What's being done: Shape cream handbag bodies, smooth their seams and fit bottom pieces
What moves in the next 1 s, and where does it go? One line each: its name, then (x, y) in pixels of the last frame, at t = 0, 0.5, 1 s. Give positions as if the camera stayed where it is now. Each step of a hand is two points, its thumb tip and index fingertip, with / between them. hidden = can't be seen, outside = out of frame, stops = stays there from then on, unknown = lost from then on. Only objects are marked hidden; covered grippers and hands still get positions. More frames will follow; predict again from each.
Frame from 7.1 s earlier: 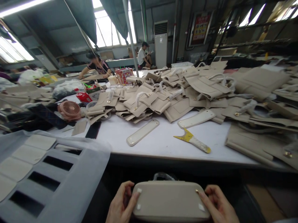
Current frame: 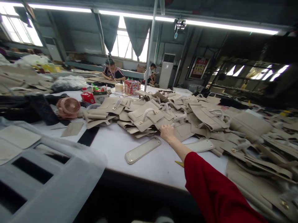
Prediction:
cream handbag body with open bottom: (163, 123) (164, 123) (179, 106)
right hand: (159, 132)/(162, 129) (162, 133)/(163, 130) (197, 91)/(198, 96)

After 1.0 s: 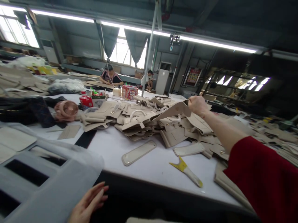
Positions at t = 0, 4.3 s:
cream handbag body with open bottom: (173, 111) outside
left hand: (103, 189)/(103, 184) outside

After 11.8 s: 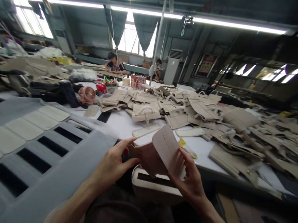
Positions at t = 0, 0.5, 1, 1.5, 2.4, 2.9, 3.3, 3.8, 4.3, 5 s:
cream handbag body with open bottom: (156, 192) (162, 188) (153, 192) (153, 193) (158, 188) (158, 188) (159, 190) (160, 189) (160, 187) (161, 191)
cream oblong bottom insert: (169, 152) (170, 164) (158, 172) (156, 175) (160, 176) (159, 175) (162, 175) (163, 173) stops
left hand: (137, 158)/(135, 140) (144, 172)/(146, 168) (129, 170)/(137, 167) (130, 171)/(138, 165) (128, 172)/(137, 165) (129, 172)/(137, 165) (131, 172)/(136, 165) (133, 172)/(137, 167) (134, 173)/(137, 168) (137, 169)/(139, 166)
right hand: (171, 170)/(181, 150) (183, 180)/(181, 163) (175, 189)/(163, 168) (174, 193)/(162, 180) (150, 182)/(141, 177) (146, 185)/(137, 177) (147, 184)/(139, 178) (146, 185)/(138, 179) (145, 187)/(138, 180) (148, 184)/(143, 182)

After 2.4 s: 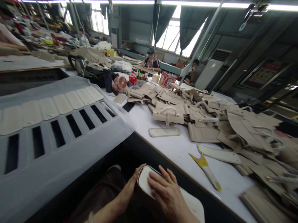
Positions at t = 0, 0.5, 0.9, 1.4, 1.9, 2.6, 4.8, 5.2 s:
left hand: (136, 168)/(146, 165) (136, 169)/(145, 165) (138, 169)/(145, 165) (140, 171)/(145, 167) (140, 172)/(144, 168) (145, 169)/(147, 167) outside outside
right hand: (155, 192)/(147, 181) (150, 193)/(143, 179) (151, 193)/(144, 181) (150, 192)/(143, 182) (148, 194)/(143, 183) (152, 193)/(147, 188) (213, 220)/(193, 215) (210, 222)/(197, 216)

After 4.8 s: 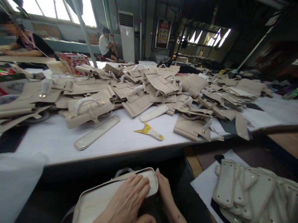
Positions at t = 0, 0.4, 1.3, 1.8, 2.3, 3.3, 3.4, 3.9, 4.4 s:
cream handbag body with open bottom: (119, 204) (114, 208) (112, 203) (113, 211) (112, 209) (114, 200) (113, 200) (123, 200) (124, 201)
cream oblong bottom insert: (116, 197) (111, 201) (112, 196) (112, 202) (111, 201) (111, 197) (110, 196) (125, 195) (125, 195)
left hand: outside/(153, 192) (155, 213)/(154, 195) (154, 219)/(155, 192) outside/(152, 189) (152, 214)/(153, 195) (150, 194)/(152, 192) (148, 188)/(151, 189) (149, 173)/(154, 177) (149, 172)/(155, 175)
right hand: (160, 169)/(151, 177) (153, 180)/(147, 181) (151, 173)/(148, 169) (133, 174)/(133, 179) (151, 158)/(151, 169) (156, 181)/(154, 192) (155, 183)/(152, 192) (155, 182)/(152, 190) (154, 176)/(149, 187)

